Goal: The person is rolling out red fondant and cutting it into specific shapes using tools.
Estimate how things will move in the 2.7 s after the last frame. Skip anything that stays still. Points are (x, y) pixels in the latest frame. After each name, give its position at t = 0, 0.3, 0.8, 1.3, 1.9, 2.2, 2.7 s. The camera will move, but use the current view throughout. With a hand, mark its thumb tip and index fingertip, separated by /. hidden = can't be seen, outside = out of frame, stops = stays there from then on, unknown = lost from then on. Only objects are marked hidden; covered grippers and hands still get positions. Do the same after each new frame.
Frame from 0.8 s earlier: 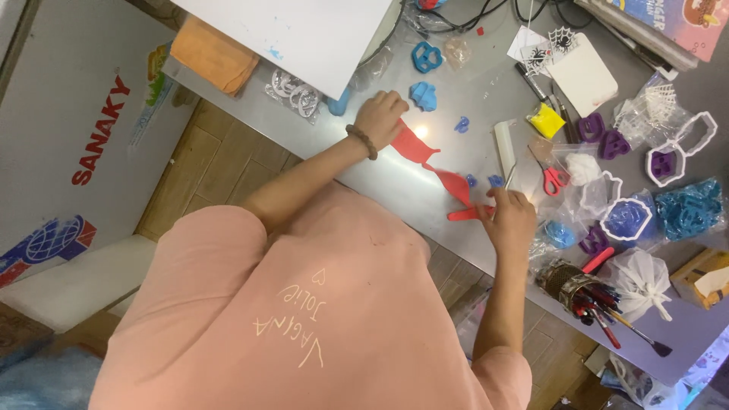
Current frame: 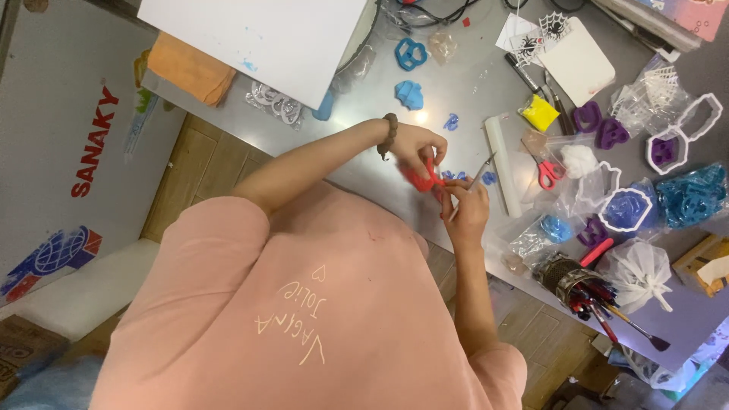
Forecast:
red fondant sheet: (424, 179) (422, 190) (393, 222) (383, 217) (405, 255) (410, 242) (402, 227)
silver craft knife: (478, 177) (480, 195) (458, 217) (437, 213) (437, 240) (435, 247) (439, 239)
thin red fondant strip: hidden hidden hidden (360, 246) (335, 264) (329, 272) (339, 236)
left hand: (423, 180)/(434, 166) (427, 196)/(450, 169) (377, 232)/(421, 190) (381, 216)/(398, 200) (387, 251)/(394, 248) (380, 265)/(397, 243) (361, 234)/(413, 187)
right hand: (445, 187)/(451, 188) (437, 203)/(457, 195) (423, 217)/(446, 214) (431, 210)/(426, 193) (419, 238)/(425, 228) (416, 242)/(421, 231) (415, 228)/(428, 222)

